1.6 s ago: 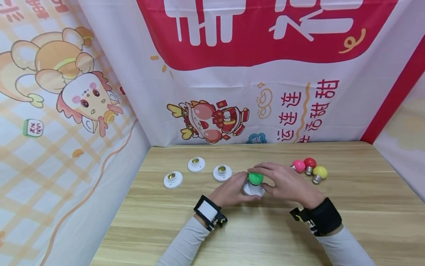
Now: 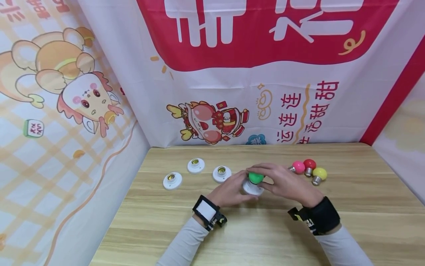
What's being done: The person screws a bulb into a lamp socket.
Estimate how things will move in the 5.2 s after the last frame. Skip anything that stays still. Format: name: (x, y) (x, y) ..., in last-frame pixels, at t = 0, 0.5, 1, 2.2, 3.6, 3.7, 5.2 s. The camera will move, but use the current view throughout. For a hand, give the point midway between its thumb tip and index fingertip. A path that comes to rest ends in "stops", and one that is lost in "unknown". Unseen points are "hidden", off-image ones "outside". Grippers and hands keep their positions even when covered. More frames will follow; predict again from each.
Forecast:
green light bulb: (256, 177) (256, 173) (257, 171) (270, 175) (285, 177) stops
white lamp socket: (252, 188) (254, 184) (256, 184) (267, 186) (282, 188) stops
left hand: (254, 183) (255, 180) (259, 178) (263, 185) (277, 185) (277, 185) (238, 170)
right hand: (249, 179) (248, 175) (249, 173) (263, 176) (279, 178) (279, 178) (297, 162)

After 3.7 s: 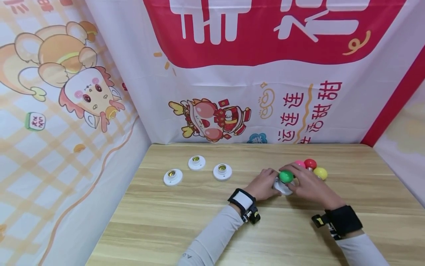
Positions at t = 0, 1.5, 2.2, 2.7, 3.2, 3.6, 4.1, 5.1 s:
left hand: (278, 184) (240, 169) (222, 164) (220, 165) (222, 168) (223, 172) stops
right hand: (280, 177) (298, 162) (312, 164) (316, 167) (314, 169) (312, 170) (315, 169) (314, 164)

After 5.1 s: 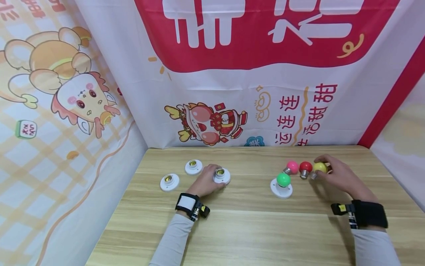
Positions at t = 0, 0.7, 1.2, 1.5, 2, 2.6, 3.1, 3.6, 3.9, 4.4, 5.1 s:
white lamp socket: (222, 176) (224, 177) (228, 179) (231, 179) (236, 178) (243, 178) (248, 180) (254, 180) (258, 181) stops
yellow light bulb: (319, 169) (313, 167) (306, 166) (304, 165) (295, 162) (288, 161) (282, 163) (273, 163) (270, 164) (266, 166) (262, 172)
left hand: (220, 176) (223, 177) (227, 180) (229, 180) (235, 178) (242, 179) (247, 181) (253, 182) (255, 182) (258, 181) (259, 180)
right hand: (311, 166) (306, 164) (299, 164) (296, 164) (287, 162) (282, 162) (275, 163) (267, 164) (263, 165) (261, 168) (257, 172)

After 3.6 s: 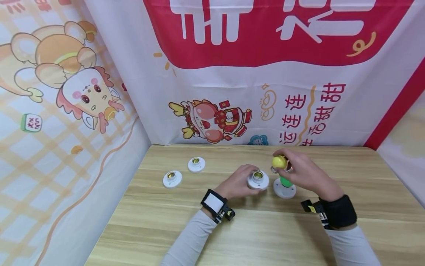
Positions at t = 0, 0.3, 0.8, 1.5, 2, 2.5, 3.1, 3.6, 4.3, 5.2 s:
yellow light bulb: (278, 163) (275, 164) (271, 166) (266, 171) stops
right hand: (272, 164) (268, 164) (265, 168) (261, 172) stops

